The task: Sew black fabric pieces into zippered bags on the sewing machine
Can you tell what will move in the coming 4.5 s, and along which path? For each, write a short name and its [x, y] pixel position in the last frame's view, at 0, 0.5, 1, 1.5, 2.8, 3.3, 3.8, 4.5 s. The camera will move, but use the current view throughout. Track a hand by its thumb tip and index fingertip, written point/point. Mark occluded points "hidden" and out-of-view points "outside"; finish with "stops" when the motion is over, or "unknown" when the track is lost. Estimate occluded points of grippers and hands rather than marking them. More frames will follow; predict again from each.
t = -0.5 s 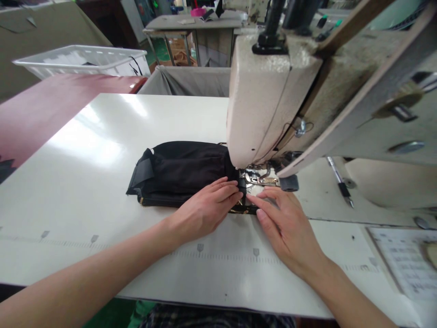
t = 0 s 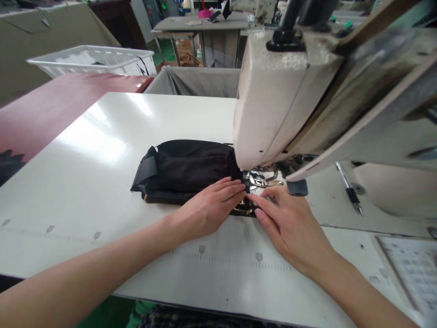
black zippered fabric bag: [191, 171] [192, 161] [191, 156] [191, 154] [125, 200] [128, 204] [181, 253] [219, 245]
left hand: [235, 207]/[249, 196] [233, 195]/[246, 190] [232, 184]/[243, 182] [233, 182]/[243, 185] [163, 239]/[161, 230] [169, 215]/[168, 210] [154, 218]/[197, 195] [206, 218]/[206, 205]
right hand: [258, 210]/[248, 196] [255, 206]/[247, 189] [260, 205]/[253, 191] [262, 203]/[254, 191] [263, 206]/[256, 197] [232, 245]/[216, 236] [177, 265]/[183, 230] [210, 223]/[205, 207]

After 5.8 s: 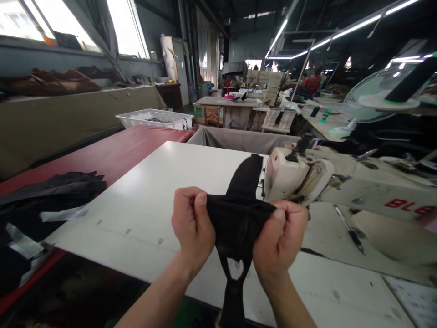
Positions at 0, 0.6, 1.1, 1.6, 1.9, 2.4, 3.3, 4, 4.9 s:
black zippered fabric bag: [238, 219] [240, 229] [240, 238] [242, 233] [239, 229] [238, 226] [247, 233] [247, 235] [196, 234]
left hand: [204, 194]/[211, 201] [231, 216]/[228, 202] [221, 206]/[223, 218] [235, 222]/[234, 225] [209, 221]/[213, 219] [229, 222]/[233, 228] [236, 222]/[237, 229] [228, 219]/[229, 231] [226, 202]/[215, 209]
right hand: [275, 212]/[267, 212] [263, 209]/[258, 212] [273, 216]/[262, 209] [261, 222]/[254, 219] [255, 229]/[256, 213] [261, 226]/[260, 216] [261, 223]/[264, 234] [257, 227]/[259, 230] [230, 240]/[236, 240]

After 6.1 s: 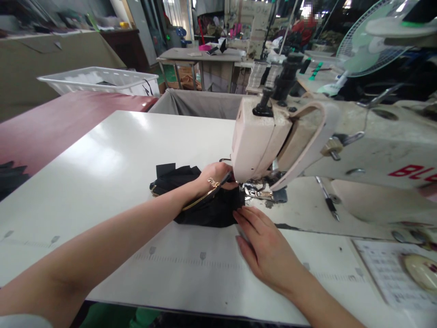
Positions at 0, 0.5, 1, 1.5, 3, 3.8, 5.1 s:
black zippered fabric bag: [203, 202] [203, 189] [205, 176] [178, 177] [180, 247] [151, 226] [171, 259]
left hand: [235, 184]/[232, 181] [233, 157]/[229, 158] [212, 123]/[209, 127] [191, 179]/[182, 187] [171, 227]/[173, 207] [60, 221]/[80, 224] [142, 245]/[149, 254]
right hand: [241, 237]/[232, 215] [243, 228]/[233, 206] [242, 229]/[234, 206] [242, 231]/[233, 212] [179, 243]/[169, 244] [220, 217]/[213, 211] [181, 267]/[195, 279]

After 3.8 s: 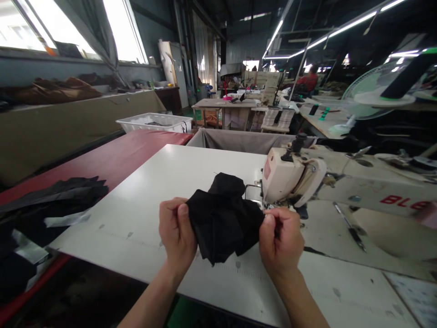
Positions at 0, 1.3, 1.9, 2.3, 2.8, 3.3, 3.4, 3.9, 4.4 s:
black zippered fabric bag: [222, 219] [232, 242] [236, 243] [236, 244] [234, 245] [236, 246] [234, 247] [218, 235] [233, 228]
left hand: [188, 206]/[193, 210] [218, 229]/[219, 238] [219, 232]/[227, 243] [220, 230]/[221, 249] [222, 238]/[222, 253] [218, 238]/[219, 254] [213, 234]/[217, 244] [249, 214]/[244, 214] [260, 209]/[259, 207]
right hand: [264, 217]/[260, 212] [244, 242]/[252, 252] [238, 253]/[248, 252] [238, 243]/[238, 237] [242, 247]/[246, 249] [250, 240]/[249, 244] [249, 240]/[245, 240] [247, 236]/[246, 230] [273, 249]/[259, 236]

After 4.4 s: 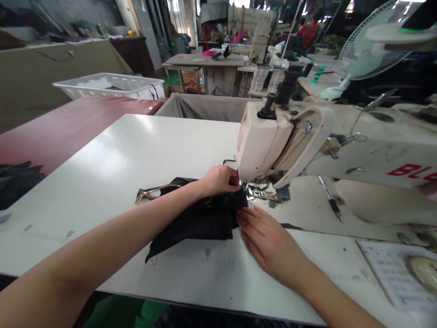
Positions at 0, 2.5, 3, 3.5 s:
black zippered fabric bag: [198, 217] [152, 111] hidden hidden
black zippered fabric bag: hidden hidden outside [126, 219]
left hand: [237, 188]/[236, 186] outside outside [140, 210]/[151, 191]

